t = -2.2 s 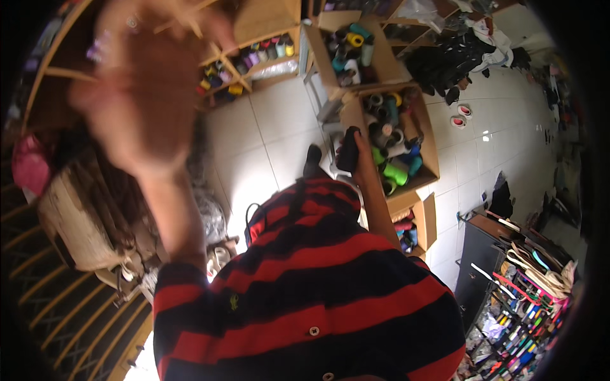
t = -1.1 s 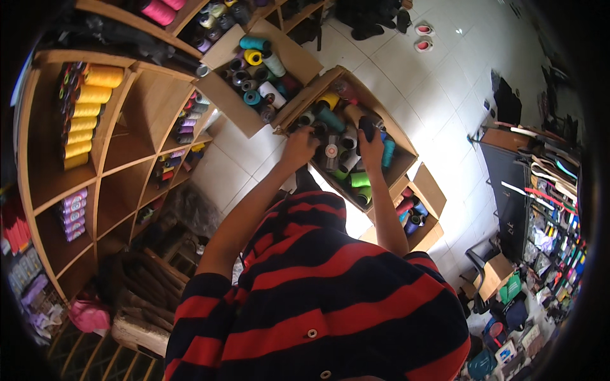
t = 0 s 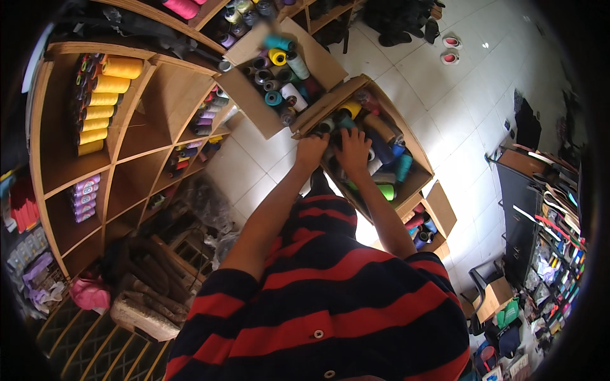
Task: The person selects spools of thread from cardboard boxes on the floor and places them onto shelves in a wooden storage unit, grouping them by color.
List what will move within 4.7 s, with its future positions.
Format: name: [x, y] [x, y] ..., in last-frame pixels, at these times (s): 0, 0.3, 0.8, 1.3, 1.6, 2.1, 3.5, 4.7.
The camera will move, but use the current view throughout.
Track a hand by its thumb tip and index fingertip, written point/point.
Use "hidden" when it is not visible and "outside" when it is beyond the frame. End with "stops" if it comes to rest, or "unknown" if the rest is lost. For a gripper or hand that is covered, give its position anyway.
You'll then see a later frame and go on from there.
left hand: [319, 148]/[322, 138] [312, 146]/[314, 136] [276, 96]/[273, 89] [273, 97]/[270, 90] [262, 84]/[255, 79] [264, 85]/[259, 76] [247, 75]/[251, 69] [252, 83]/[259, 92]
right hand: [338, 147]/[343, 131] [336, 142]/[342, 131] [310, 128]/[314, 113] [290, 108]/[293, 100] [289, 102]/[293, 98] [307, 105]/[312, 109] [306, 94]/[319, 95] [300, 80]/[304, 67]

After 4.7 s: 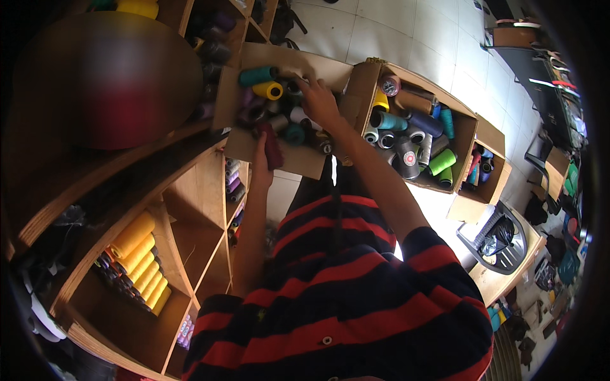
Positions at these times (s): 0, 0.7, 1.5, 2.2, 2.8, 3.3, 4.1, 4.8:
light gray thread spool: [276, 124] [267, 129] [256, 134] [244, 157] [267, 154] [308, 204] [274, 323] [233, 338]
light gray thread spool: hidden hidden hidden [283, 85] [317, 98] [327, 268] [272, 343] [186, 343]
maroon thread spool: [271, 146] [278, 123] [278, 127] [278, 127] [278, 127] hidden hidden hidden
pale green thread spool: [297, 88] [327, 106] [328, 106] [328, 106] [328, 106] hidden hidden hidden
left hand: [263, 133]/[274, 135] [285, 131]/[272, 120] [258, 138]/[245, 130] [229, 147]/[236, 141] [272, 143]/[269, 133] [318, 208]/[320, 189] [268, 337]/[251, 319] [230, 347]/[225, 339]
right hand: [305, 98]/[300, 83] [329, 112]/[335, 105] [289, 95]/[284, 84] [278, 96]/[284, 87] [333, 92]/[343, 85] [339, 219]/[317, 204] outside [177, 334]/[162, 336]

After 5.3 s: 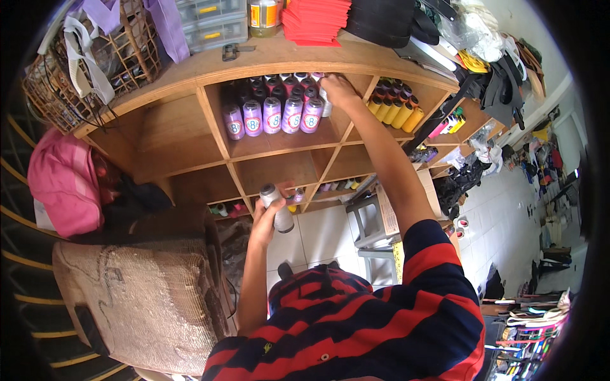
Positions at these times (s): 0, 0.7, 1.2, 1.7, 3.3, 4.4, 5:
light gray thread spool: [277, 209] [285, 207] [365, 231] [419, 274] [413, 284] [433, 317] [419, 318]
large dark gray thread spool: hidden hidden hidden hidden hidden [444, 335] [438, 316]
left hand: [283, 201]/[287, 194] [286, 194]/[288, 190] [376, 218]/[375, 221] [433, 267]/[429, 265] [421, 284]/[418, 274] [441, 312]/[436, 308] [431, 315]/[425, 302]
right hand: [334, 92]/[325, 86] [326, 110]/[322, 97] [397, 250]/[399, 247] [423, 325]/[424, 323] [403, 347]/[401, 346] [450, 337]/[452, 333] [445, 306]/[449, 295]

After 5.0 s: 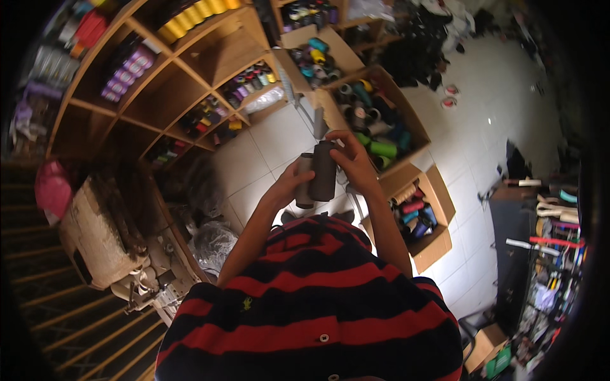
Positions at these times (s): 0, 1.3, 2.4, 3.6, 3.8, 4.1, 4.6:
light gray thread spool: [305, 181] [131, 76] [136, 65] [121, 123] [122, 125] [122, 127] [124, 130]
light gray thread spool: [153, 43] [153, 43] [149, 41] [116, 99] [118, 101] [119, 103] [122, 105]
large dark gray thread spool: [324, 171] [157, 63] [144, 40] [146, 37] [150, 38] [153, 36] [144, 40]
left hand: [314, 172]/[317, 158] [138, 60]/[137, 60] [152, 33]/[149, 33] [123, 111]/[116, 110] [124, 113]/[118, 111] stops
right hand: [331, 155]/[332, 136] [163, 67]/[166, 46] [154, 45]/[160, 25] [156, 34]/[151, 28] [160, 36]/[157, 31] [162, 35]/[160, 30] [158, 36]/[153, 29]

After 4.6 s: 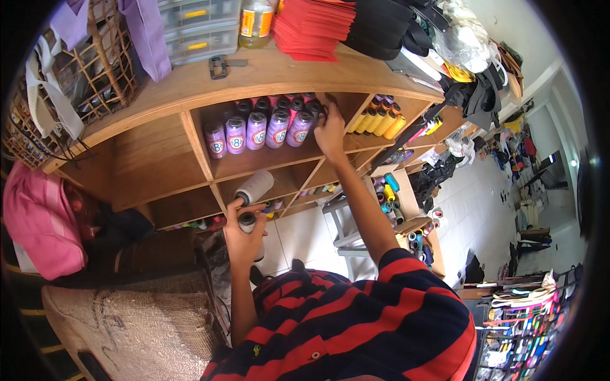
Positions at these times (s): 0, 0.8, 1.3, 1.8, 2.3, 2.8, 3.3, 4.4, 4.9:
light gray thread spool: [251, 231] [272, 246] [286, 269] [172, 253] [109, 186] [108, 171] [108, 170] [127, 118] [124, 109]
light gray thread spool: [254, 188] [273, 204] [273, 204] [222, 197] [142, 150] [119, 123] [117, 119] stops
left hand: [259, 215]/[246, 201] [271, 226]/[258, 214] [277, 234]/[256, 211] [134, 203]/[133, 196] [109, 155]/[98, 149] [109, 153]/[100, 145] [111, 153]/[101, 147] [119, 157]/[106, 144] [119, 160]/[110, 148]
right hand: [323, 117]/[324, 101] [304, 152]/[302, 141] [271, 218]/[260, 194] [219, 202]/[213, 178] [136, 153]/[145, 137] [117, 119]/[121, 106] [115, 112]/[118, 106] [129, 126]/[137, 115] [124, 115]/[136, 104]

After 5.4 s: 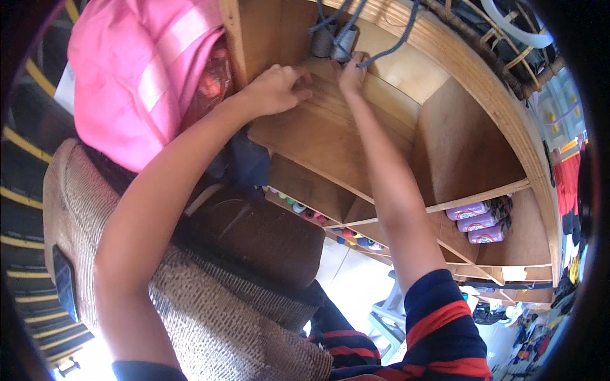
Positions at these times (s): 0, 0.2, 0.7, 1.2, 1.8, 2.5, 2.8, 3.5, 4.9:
left hand: [308, 93]/[305, 80] [299, 100]/[296, 90] [283, 167]/[284, 152] [435, 321]/[432, 312] [420, 380]/[420, 378] [424, 365]/[423, 363] [419, 356]/[422, 356] [423, 359]/[422, 359] outside/[404, 372]
right hand: [330, 61]/[352, 53] [323, 81]/[341, 67] [331, 200]/[342, 173] [388, 328]/[390, 328] outside outside outside outside outside

